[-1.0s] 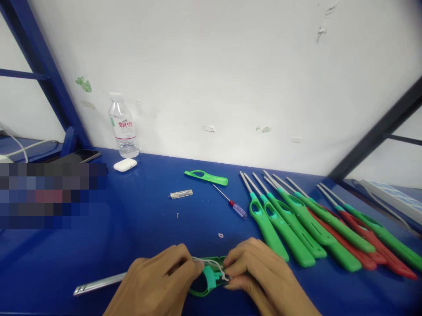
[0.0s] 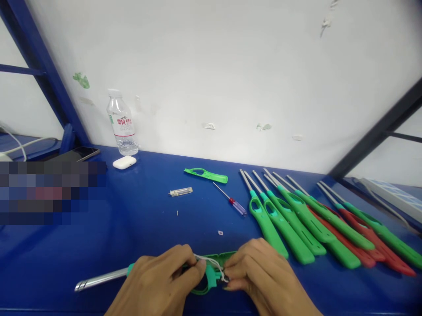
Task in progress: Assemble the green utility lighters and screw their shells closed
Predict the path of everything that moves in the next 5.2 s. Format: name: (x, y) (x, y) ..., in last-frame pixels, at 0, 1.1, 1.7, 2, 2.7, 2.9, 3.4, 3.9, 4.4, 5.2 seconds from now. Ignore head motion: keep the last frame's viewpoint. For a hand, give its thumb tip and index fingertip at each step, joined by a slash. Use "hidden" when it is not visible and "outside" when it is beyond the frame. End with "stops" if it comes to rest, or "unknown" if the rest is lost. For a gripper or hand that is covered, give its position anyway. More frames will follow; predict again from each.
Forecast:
open green lighter with metal nozzle: (206, 269) (202, 265) (202, 266) (203, 264) (193, 262) stops
left hand: (185, 266)/(204, 270) (170, 259)/(200, 256) (178, 262)/(203, 258) (194, 267)/(200, 265) (149, 260)/(172, 247) (148, 264)/(167, 254) (151, 258)/(173, 262) (143, 259)/(177, 264) (146, 263)/(176, 257) (148, 255)/(172, 256)
right hand: (230, 276)/(231, 283) (226, 270)/(221, 272) (226, 271)/(218, 271) (225, 273)/(217, 271) (222, 274)/(219, 272) (222, 272)/(221, 273) (224, 268)/(222, 273) (225, 267)/(222, 273) (236, 257)/(227, 261) (205, 182)/(202, 173)

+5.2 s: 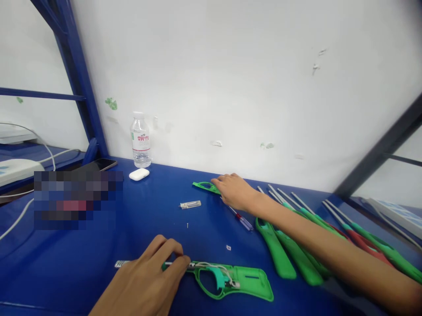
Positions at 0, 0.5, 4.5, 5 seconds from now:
clear lighter fuel tank: (191, 205) (189, 205) (218, 277) (223, 291)
right hand: (212, 195)/(210, 187) (194, 206)/(193, 198) (212, 253)/(235, 278) (222, 250)/(238, 290)

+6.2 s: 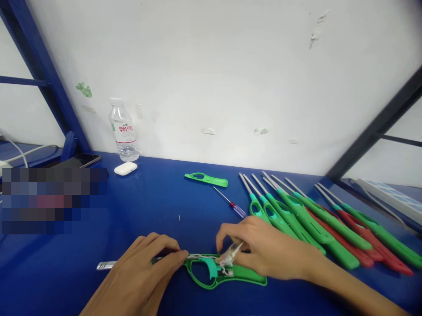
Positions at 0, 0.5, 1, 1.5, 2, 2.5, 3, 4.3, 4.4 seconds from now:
clear lighter fuel tank: (231, 254) (232, 259) (236, 264) (236, 271) (235, 270) (238, 270) (236, 267) (235, 260) (230, 248)
small pale pink plastic ring: (222, 263) (224, 268) (228, 277) (227, 286) (225, 285) (229, 289) (227, 282) (225, 271) (223, 256)
left hand: (165, 259)/(189, 257) (180, 256)/(190, 265) (177, 255)/(184, 268) (176, 263)/(188, 270) (165, 265)/(187, 259) (165, 263)/(190, 258) (170, 260)/(200, 264) (194, 257)/(209, 256) (193, 254)/(209, 247)
right hand: (224, 257)/(218, 256) (223, 256)/(217, 259) (224, 259)/(225, 266) (223, 261)/(231, 269) (220, 259)/(218, 262) (217, 260)/(214, 263) (219, 260)/(213, 264) (217, 262)/(214, 251) (218, 265)/(216, 238)

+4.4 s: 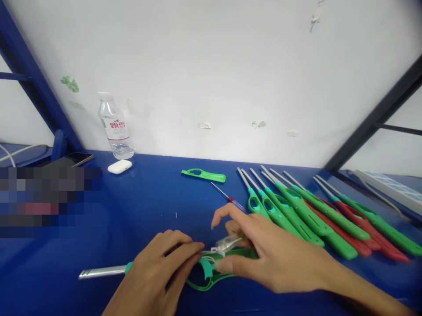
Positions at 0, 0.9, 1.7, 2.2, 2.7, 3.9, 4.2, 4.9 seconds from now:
small pale pink plastic ring: (220, 253) (209, 247) (209, 247) (209, 248) (207, 252) hidden hidden hidden
left hand: (190, 252)/(206, 245) (189, 250)/(205, 242) (188, 253)/(205, 245) (188, 252)/(205, 244) (189, 252)/(205, 251) (188, 257)/(206, 255) stops
right hand: (215, 263)/(213, 235) (211, 244)/(223, 251) (212, 245)/(223, 252) (212, 244)/(221, 250) (210, 250)/(221, 255) (210, 253)/(217, 259) (211, 255)/(217, 260) (210, 260)/(221, 265)

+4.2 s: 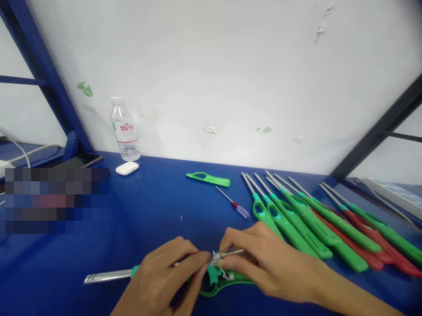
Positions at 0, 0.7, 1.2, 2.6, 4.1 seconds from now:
left hand: (195, 261)/(215, 260) (195, 260)/(216, 260) (195, 262)/(216, 261) (191, 257)/(209, 255) (182, 258)/(198, 244)

